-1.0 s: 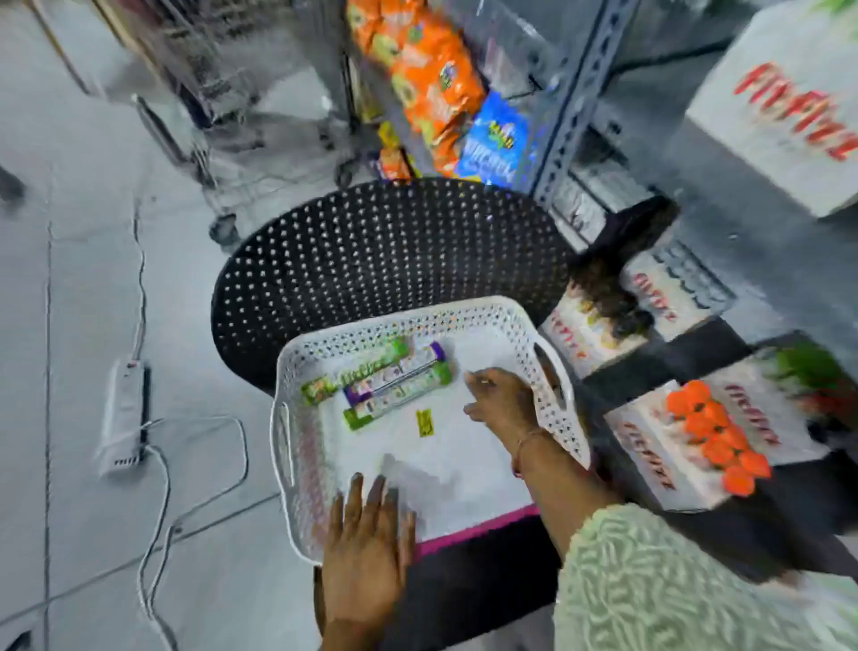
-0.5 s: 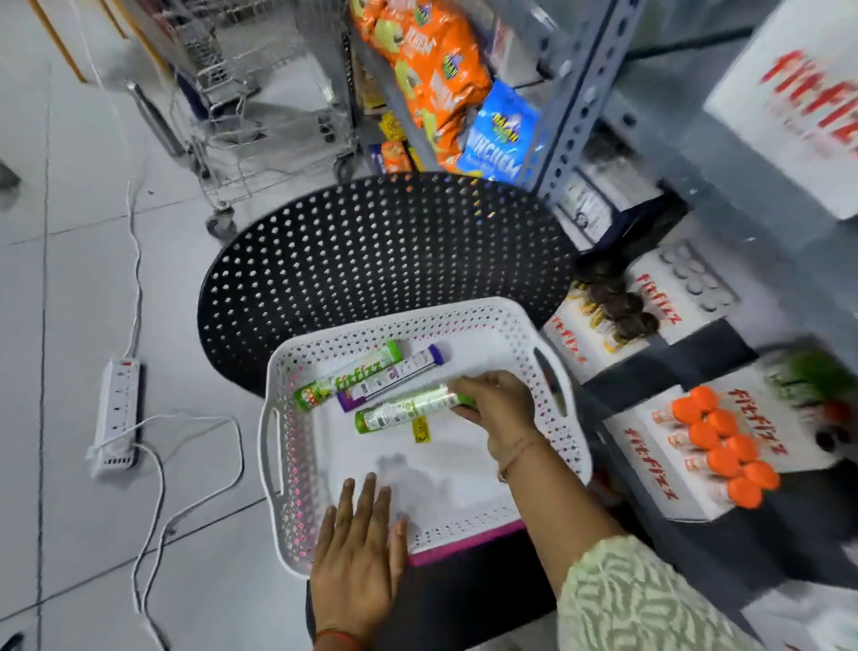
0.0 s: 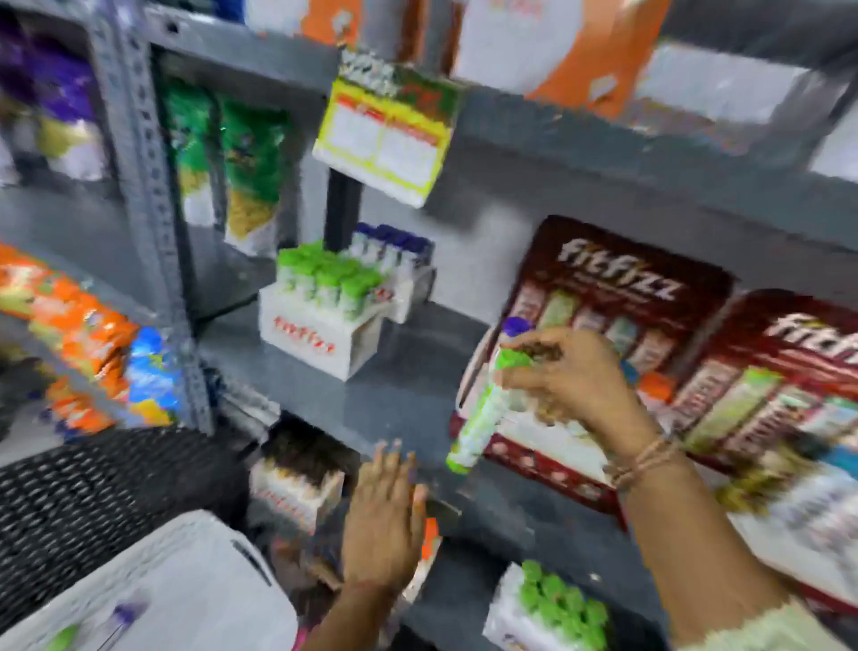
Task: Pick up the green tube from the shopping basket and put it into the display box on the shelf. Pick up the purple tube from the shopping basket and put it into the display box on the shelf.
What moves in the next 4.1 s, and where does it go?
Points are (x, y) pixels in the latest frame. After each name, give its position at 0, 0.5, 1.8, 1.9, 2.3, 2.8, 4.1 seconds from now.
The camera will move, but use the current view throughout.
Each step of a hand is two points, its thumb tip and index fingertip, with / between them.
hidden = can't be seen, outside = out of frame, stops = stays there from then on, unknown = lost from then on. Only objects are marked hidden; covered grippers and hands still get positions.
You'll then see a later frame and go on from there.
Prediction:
green-capped white tube: (485, 411) (549, 363) hidden hidden hidden (527, 372) (527, 372)
purple-capped white tube: (111, 634) (111, 634) (111, 634) outside outside (663, 531) (712, 448)
left hand: (415, 470)/(404, 458) (480, 466)/(453, 458) outside outside outside (561, 574)/(523, 537) (623, 563)/(577, 523)
right hand: (492, 380)/(493, 361) (554, 336)/(551, 322) (144, 607)/(124, 598) (137, 608)/(110, 588) outside/(194, 646) (720, 533)/(687, 499) (734, 426)/(724, 369)

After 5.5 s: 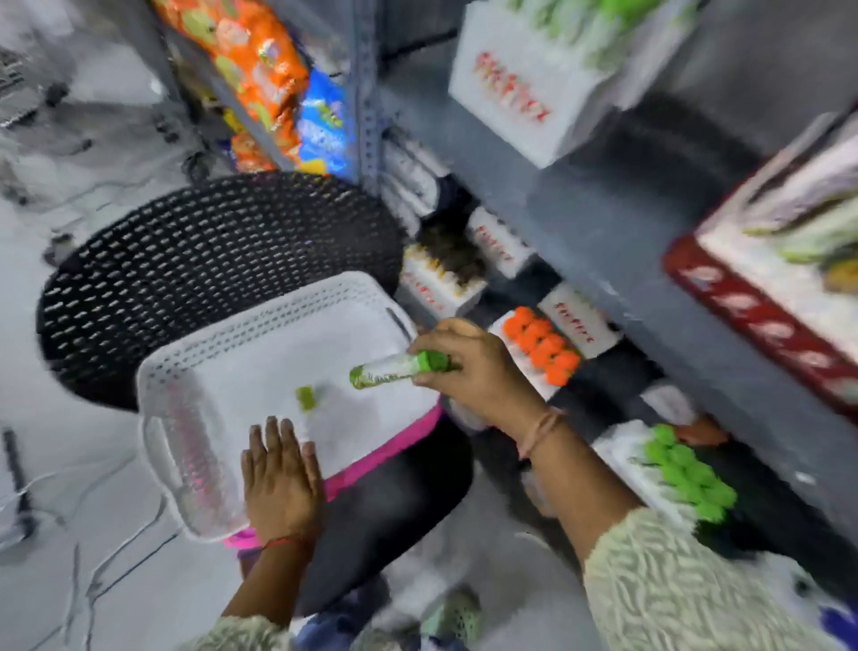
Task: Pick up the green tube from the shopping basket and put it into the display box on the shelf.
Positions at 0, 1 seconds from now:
green-capped white tube: (399, 366) outside
left hand: (307, 441)/(286, 432) outside/(803, 448)
right hand: (414, 378)/(410, 352) outside

